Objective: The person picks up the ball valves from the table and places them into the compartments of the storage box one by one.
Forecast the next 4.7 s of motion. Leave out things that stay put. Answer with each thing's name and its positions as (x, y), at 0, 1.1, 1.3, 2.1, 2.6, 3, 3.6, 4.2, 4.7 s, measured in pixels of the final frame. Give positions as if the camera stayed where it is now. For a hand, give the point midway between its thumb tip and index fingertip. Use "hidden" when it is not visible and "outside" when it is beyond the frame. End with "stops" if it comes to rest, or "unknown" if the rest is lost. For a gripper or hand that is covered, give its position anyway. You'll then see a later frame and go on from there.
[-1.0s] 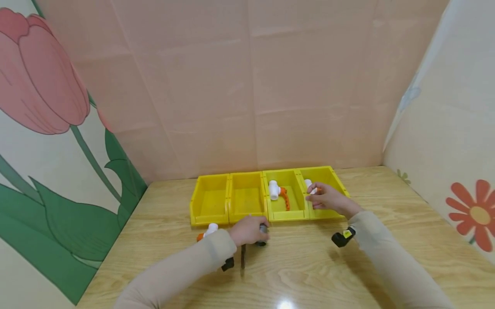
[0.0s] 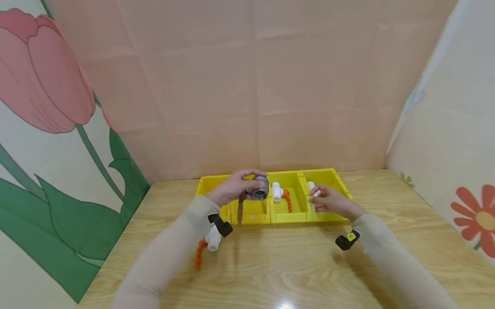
gray metal ball valve with dark handle: (258, 188) (255, 176) (253, 179) (254, 184) (254, 185) (254, 187) (255, 189) stops
left hand: (275, 181) (270, 169) (269, 173) (270, 178) (271, 179) (271, 181) (272, 184) stops

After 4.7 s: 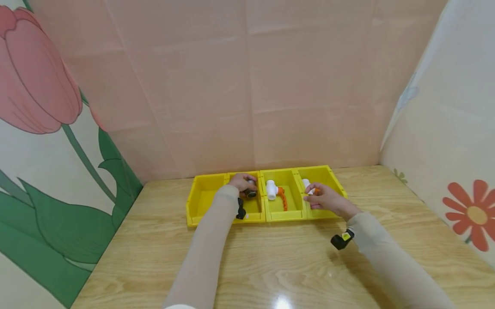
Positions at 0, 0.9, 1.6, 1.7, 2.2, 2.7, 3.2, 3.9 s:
left hand: (267, 185) (267, 187) (266, 187) (266, 187) (265, 187) (265, 187) (265, 187) (252, 167)

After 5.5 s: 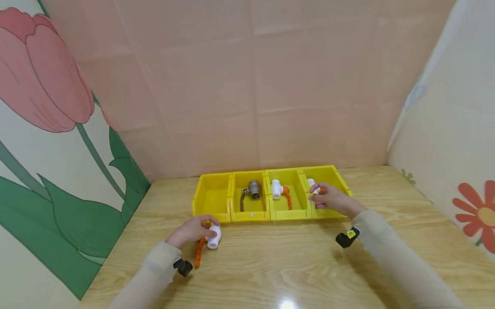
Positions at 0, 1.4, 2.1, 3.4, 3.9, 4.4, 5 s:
white plastic ball valve with orange handle: (213, 237) (215, 237) (216, 238) (216, 171) (221, 169) (220, 178) (221, 186)
left hand: (226, 231) (231, 237) (233, 238) (231, 167) (236, 166) (235, 174) (236, 184)

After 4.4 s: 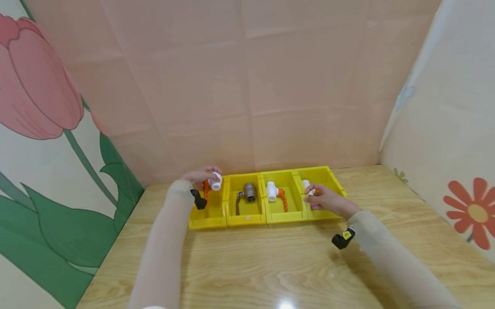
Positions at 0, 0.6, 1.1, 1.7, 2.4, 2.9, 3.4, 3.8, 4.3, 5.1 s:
white plastic ball valve with orange handle: (215, 181) (216, 190) (217, 191) (217, 195) stops
left hand: (230, 177) (231, 187) (232, 189) (233, 192) stops

